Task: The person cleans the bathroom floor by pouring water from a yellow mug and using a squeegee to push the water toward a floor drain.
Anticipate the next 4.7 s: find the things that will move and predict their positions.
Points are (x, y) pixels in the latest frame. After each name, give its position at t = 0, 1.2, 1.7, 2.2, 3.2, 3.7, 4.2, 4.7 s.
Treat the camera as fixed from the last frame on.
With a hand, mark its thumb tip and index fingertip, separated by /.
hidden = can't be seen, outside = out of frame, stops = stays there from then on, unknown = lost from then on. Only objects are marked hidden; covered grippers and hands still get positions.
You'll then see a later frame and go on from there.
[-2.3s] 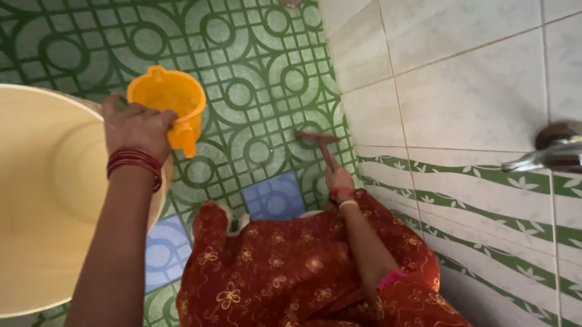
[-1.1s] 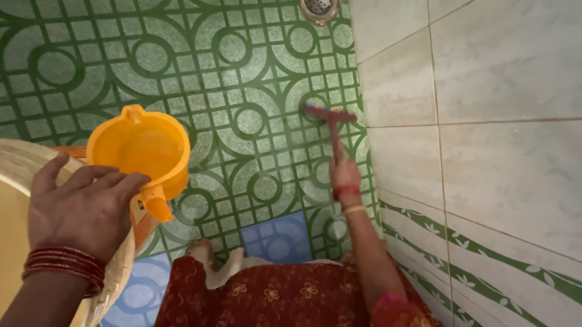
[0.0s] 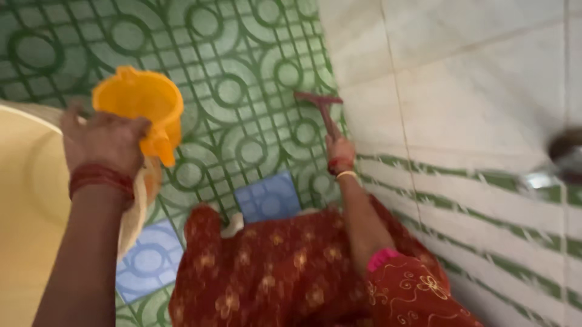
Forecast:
yellow plastic mug: (139, 109) (146, 107) (141, 111) (141, 108) (151, 96) (150, 96) (145, 96) (148, 92)
maroon hand squeegee: (322, 103) (321, 88) (300, 100) (301, 16) (321, 135) (282, 76) (254, 127) (259, 111)
left hand: (130, 133)/(143, 127) (131, 131)/(146, 125) (126, 142)/(143, 132) (132, 140)/(141, 129) (149, 121)/(157, 121) (147, 120)/(157, 118) (139, 124)/(152, 121) (137, 126)/(152, 119)
right hand: (327, 137)/(336, 133) (327, 123)/(331, 112) (303, 135)/(310, 122) (314, 47)/(315, 44) (326, 169)/(334, 153) (291, 104)/(299, 111) (262, 138)/(265, 131) (272, 153)/(274, 127)

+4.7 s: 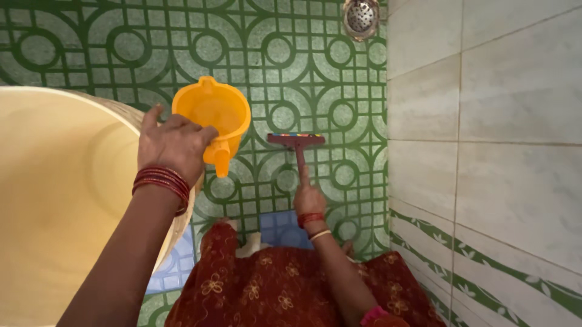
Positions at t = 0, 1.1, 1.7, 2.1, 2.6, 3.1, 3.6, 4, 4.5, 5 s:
maroon hand squeegee: (297, 144) (283, 128) (258, 110) (266, 164) (258, 155) (273, 96) (317, 140) (325, 95) (344, 100) (348, 146)
left hand: (194, 143)/(208, 138) (189, 147)/(204, 141) (200, 143)/(211, 139) (204, 139)/(211, 138) (201, 136)/(210, 135) (200, 137)/(210, 134) (195, 137)/(210, 130) (193, 137)/(208, 130) (189, 134)/(207, 125) (188, 134)/(203, 129)
right hand: (300, 187)/(308, 162) (283, 176)/(292, 144) (270, 159)/(270, 132) (280, 206)/(279, 177) (258, 173)/(256, 162) (274, 130)/(282, 111) (323, 172)/(326, 145) (324, 127)/(333, 99) (347, 139)/(350, 115) (355, 181)/(359, 163)

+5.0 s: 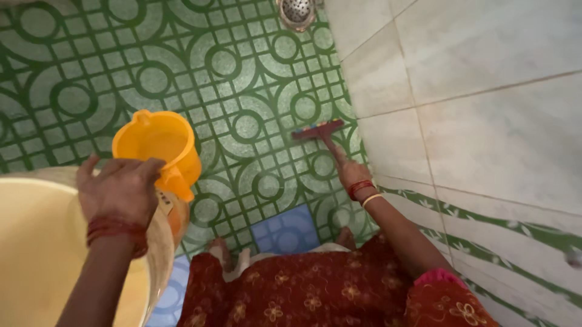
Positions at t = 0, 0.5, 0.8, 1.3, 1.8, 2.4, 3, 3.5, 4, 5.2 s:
yellow plastic mug: (157, 150) (151, 149) (148, 143) (248, 204) (371, 257) outside outside (278, 307) (201, 191) (207, 200)
maroon hand squeegee: (321, 133) (314, 59) (341, 129) (340, 145) (387, 172) (381, 210) (361, 242) (350, 262) (339, 259) (343, 175)
left hand: (141, 178)/(156, 168) (139, 175)/(148, 170) (138, 171)/(151, 161) (271, 219)/(273, 214) (339, 287)/(340, 275) outside outside outside (186, 229)/(193, 225) (188, 244)/(196, 238)
right hand: (337, 165)/(337, 145) (327, 89)/(327, 78) (352, 159)/(353, 151) (353, 177)/(352, 174) (385, 192)/(383, 185) (408, 234)/(401, 230) (376, 268)/(369, 259) (352, 273)/(353, 271) (353, 298)/(355, 281) (355, 213)/(357, 204)

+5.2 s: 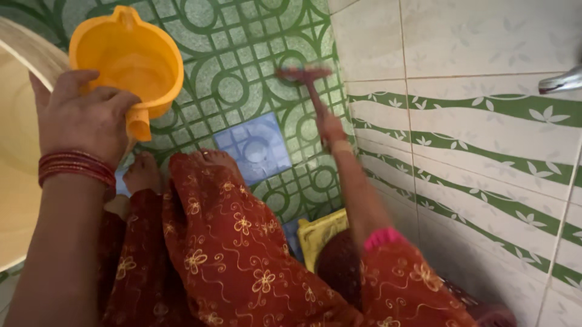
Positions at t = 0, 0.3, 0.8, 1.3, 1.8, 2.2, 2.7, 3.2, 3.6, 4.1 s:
yellow plastic mug: (127, 65) (120, 66) (107, 67) (116, 66) (112, 66) (114, 61) (120, 63) (128, 60) (123, 57) (132, 55)
maroon hand squeegee: (306, 77) (304, 116) (344, 169) (345, 170) (322, 89) (345, 168) (333, 167) (320, 197) (274, 83) (297, 175)
left hand: (111, 120)/(121, 114) (104, 118)/(116, 113) (92, 116)/(106, 108) (97, 118)/(115, 111) (96, 115)/(114, 109) (100, 109)/(114, 103) (104, 105)/(115, 98) (113, 107)/(125, 102) (120, 95)/(130, 95) (129, 90)/(137, 92)
right hand: (319, 118)/(322, 110) (324, 157)/(327, 148) (358, 205)/(359, 188) (358, 204)/(359, 191) (343, 127)/(343, 120) (363, 198)/(366, 190) (361, 160)/(359, 153) (344, 184)/(344, 182) (305, 84)/(309, 84) (313, 211)/(316, 189)

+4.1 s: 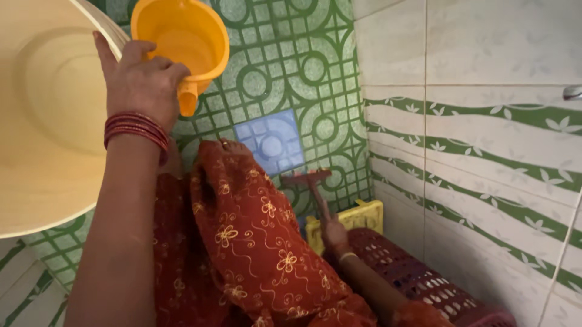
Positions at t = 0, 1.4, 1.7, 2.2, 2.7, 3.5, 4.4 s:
yellow plastic mug: (180, 44) (180, 52) (177, 60) (177, 57) (170, 54) (158, 53) (160, 43)
maroon hand squeegee: (308, 180) (258, 66) (273, 121) (271, 2) (304, 99) (319, 108) (331, 58)
left hand: (172, 76)/(179, 79) (173, 94)/(181, 88) (170, 100)/(177, 92) (169, 97)/(176, 91) (162, 99)/(172, 89) (150, 126)/(159, 88) (153, 103)/(165, 86)
right hand: (321, 216)/(326, 195) (278, 111)/(280, 90) (292, 166)/(297, 143) (281, 39)/(284, 30) (310, 145)/(318, 125) (337, 151)/(343, 132) (341, 101)/(346, 91)

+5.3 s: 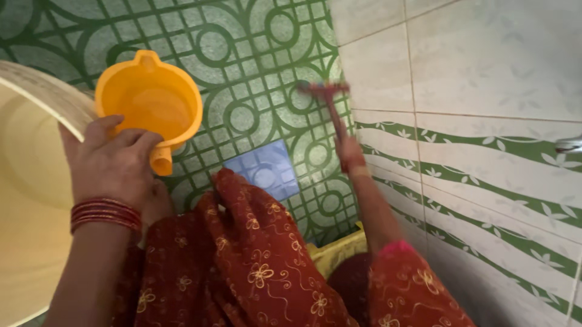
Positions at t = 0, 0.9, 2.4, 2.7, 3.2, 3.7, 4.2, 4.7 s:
yellow plastic mug: (149, 103) (155, 107) (156, 111) (162, 108) (159, 109) (152, 102) (147, 103) (140, 105)
maroon hand squeegee: (326, 92) (314, 26) (238, 102) (189, 14) (158, 33) (129, 51) (169, 22) (219, 68)
left hand: (147, 158)/(154, 147) (150, 156)/(158, 142) (158, 153)/(161, 147) (166, 150)/(169, 143) (166, 150)/(169, 142) (162, 148)/(162, 139) (153, 150)/(155, 137) (143, 154)/(148, 140)
right hand: (335, 139)/(342, 120) (320, 68)/(325, 74) (259, 147)/(249, 121) (223, 66)/(219, 40) (241, 148)/(240, 141) (226, 110)/(222, 98) (209, 77)/(203, 51) (246, 116)/(243, 89)

